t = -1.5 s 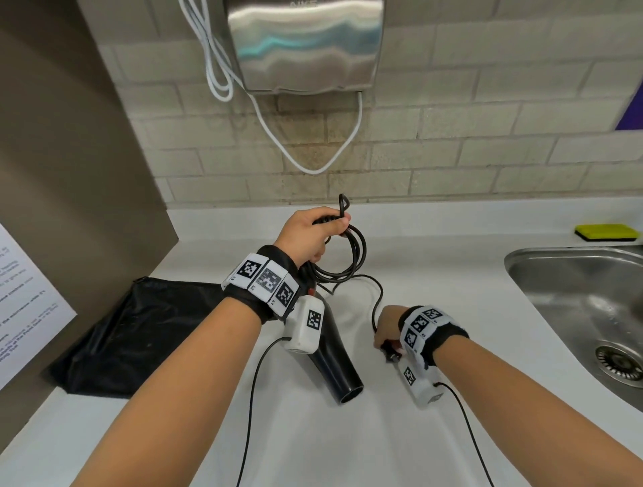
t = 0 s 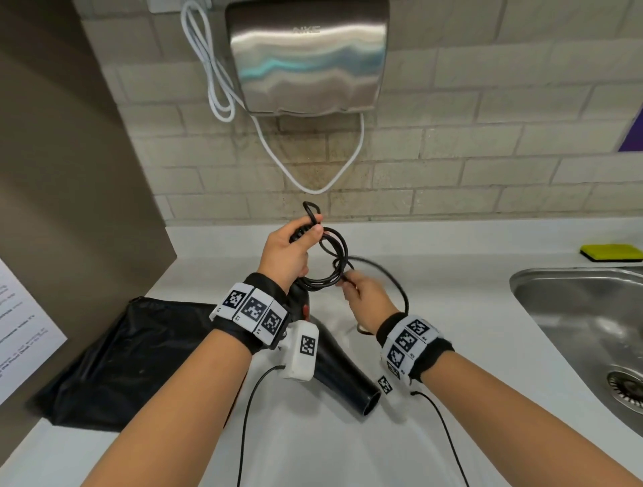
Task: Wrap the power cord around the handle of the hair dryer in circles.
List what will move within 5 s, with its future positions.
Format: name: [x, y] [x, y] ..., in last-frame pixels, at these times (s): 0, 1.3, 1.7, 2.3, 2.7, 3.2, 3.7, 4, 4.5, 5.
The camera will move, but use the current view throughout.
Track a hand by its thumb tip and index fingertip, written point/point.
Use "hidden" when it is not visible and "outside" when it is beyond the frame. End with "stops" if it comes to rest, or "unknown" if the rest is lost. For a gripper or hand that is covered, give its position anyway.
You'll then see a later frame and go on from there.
left hand: [318, 227]/[321, 217] [325, 230]/[331, 220] [321, 232]/[329, 223] [313, 233]/[322, 226] [313, 230]/[321, 222] [322, 232]/[329, 225] [342, 245]/[350, 239] [347, 247]/[355, 241] [332, 229]/[335, 224] [330, 234]/[339, 226]
right hand: [344, 280]/[334, 284] [330, 318]/[326, 318] [365, 288]/[360, 290] [362, 267]/[359, 272] [332, 321]/[323, 331] [343, 287]/[345, 298] [334, 267]/[350, 209] [360, 257]/[331, 211] [376, 227]/[362, 226] [370, 259]/[350, 247]

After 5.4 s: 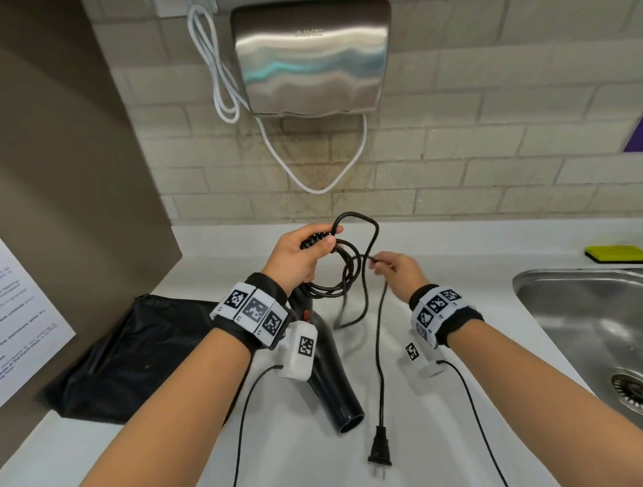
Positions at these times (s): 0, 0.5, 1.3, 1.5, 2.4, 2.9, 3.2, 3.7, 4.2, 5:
left hand: [330, 237]/[339, 230] [310, 234]/[319, 223] [318, 227]/[324, 215] [325, 226]/[332, 219] [327, 224]/[337, 226] [335, 228]/[350, 226] [345, 237]/[351, 234] [335, 228]/[340, 236] [333, 228]/[340, 241] [356, 243]/[360, 232]
right hand: [378, 264]/[368, 266] [442, 275]/[441, 286] [339, 267]/[347, 254] [331, 257]/[339, 247] [349, 234]/[345, 217] [342, 244]/[344, 225] [341, 251]/[358, 242] [335, 253]/[350, 227] [349, 235]/[348, 275] [363, 204]/[360, 218]

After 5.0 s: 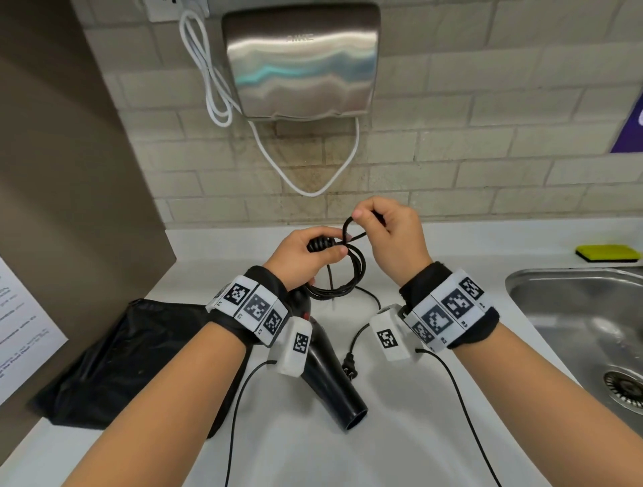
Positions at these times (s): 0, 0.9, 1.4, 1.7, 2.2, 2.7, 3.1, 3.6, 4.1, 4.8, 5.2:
left hand: [348, 245]/[351, 234] [344, 235]/[348, 233] [348, 240]/[352, 234] [348, 239]/[352, 230] [352, 238]/[355, 229] [355, 242]/[358, 227] [344, 234]/[347, 225] [330, 229]/[332, 222] [346, 251]/[355, 246] [328, 236]/[334, 231] [311, 227]/[317, 227]
right hand: [354, 206]/[351, 220] [373, 233]/[382, 224] [368, 361]/[358, 346] [379, 359]/[378, 355] [374, 275]/[381, 292] [358, 260]/[370, 258] [353, 260]/[357, 242] [355, 280]/[350, 283] [385, 215]/[359, 192] [396, 253]/[389, 261] [412, 312]/[421, 318]

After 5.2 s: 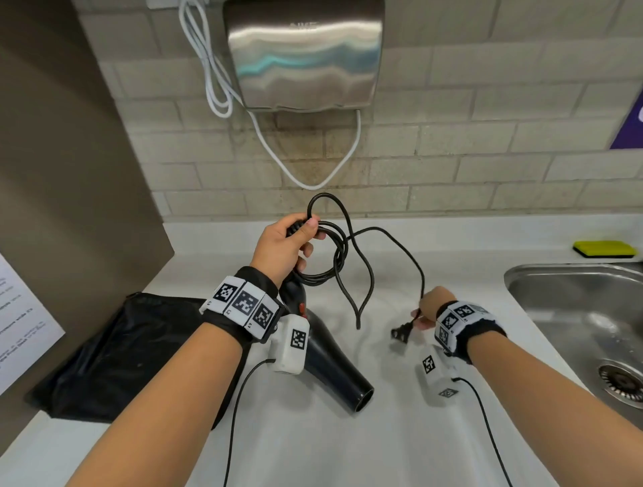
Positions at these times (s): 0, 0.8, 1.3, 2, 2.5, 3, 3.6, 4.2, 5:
left hand: [314, 220]/[320, 219] [331, 222]/[340, 223] [308, 223]/[320, 213] [317, 219]/[327, 210] [313, 223]/[325, 217] [316, 225]/[325, 218] [323, 226]/[334, 229] [324, 239]/[329, 237] [337, 231]/[343, 227]
right hand: [412, 306]/[421, 312] [349, 278]/[324, 267] [409, 261]/[401, 263] [333, 290]/[305, 264] [392, 252]/[384, 252] [394, 252]/[385, 243] [333, 243]/[338, 244] [338, 254]/[350, 269] [356, 219]/[348, 229]

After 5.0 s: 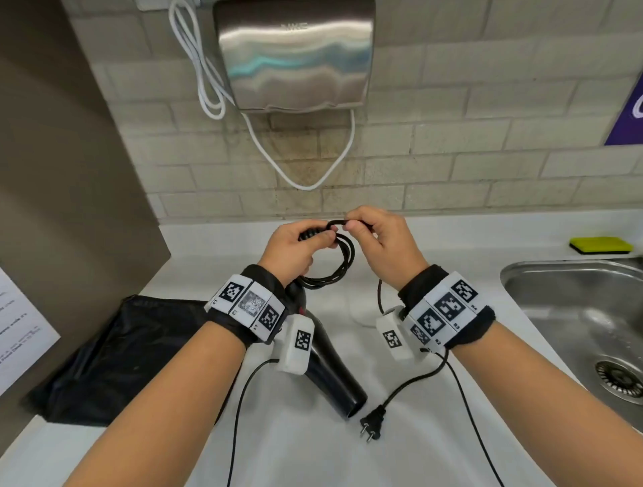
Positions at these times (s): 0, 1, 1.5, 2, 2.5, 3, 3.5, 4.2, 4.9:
black hair dryer with power cord: [313, 339] [316, 345] [320, 342] [320, 344] [320, 342] [324, 340] [326, 342] [328, 340] [322, 344]
left hand: [330, 232]/[336, 227] [332, 231]/[337, 228] [337, 229]/[344, 226] [338, 229]/[344, 227] [337, 226]/[344, 223] [334, 216]/[344, 220] [332, 213]/[339, 212] [329, 214]/[336, 211] [322, 216]/[332, 215]
right hand: [348, 220]/[341, 229] [441, 338]/[442, 332] [400, 316]/[415, 322] [390, 348]/[396, 346] [384, 239]/[382, 228] [345, 246]/[357, 233] [351, 269]/[351, 271] [378, 288]/[373, 270] [358, 252]/[350, 252]

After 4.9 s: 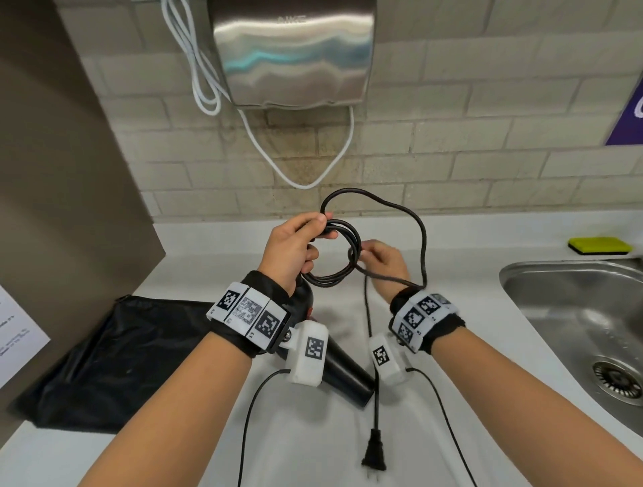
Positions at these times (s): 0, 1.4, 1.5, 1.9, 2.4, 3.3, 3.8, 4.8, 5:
left hand: [321, 217]/[331, 216] [330, 215]/[339, 213] [333, 216]/[343, 213] [346, 228]/[347, 224] [349, 234]/[346, 230] [320, 214]/[320, 207] [341, 221]/[341, 215] [349, 221]/[347, 215] [353, 221]/[352, 215]
right hand: [357, 254]/[349, 253] [344, 235]/[339, 217] [345, 228]/[343, 225] [332, 252]/[336, 221] [371, 221]/[368, 233] [404, 271]/[400, 279] [401, 355]/[416, 350] [399, 333]/[392, 330] [395, 313]/[404, 286]

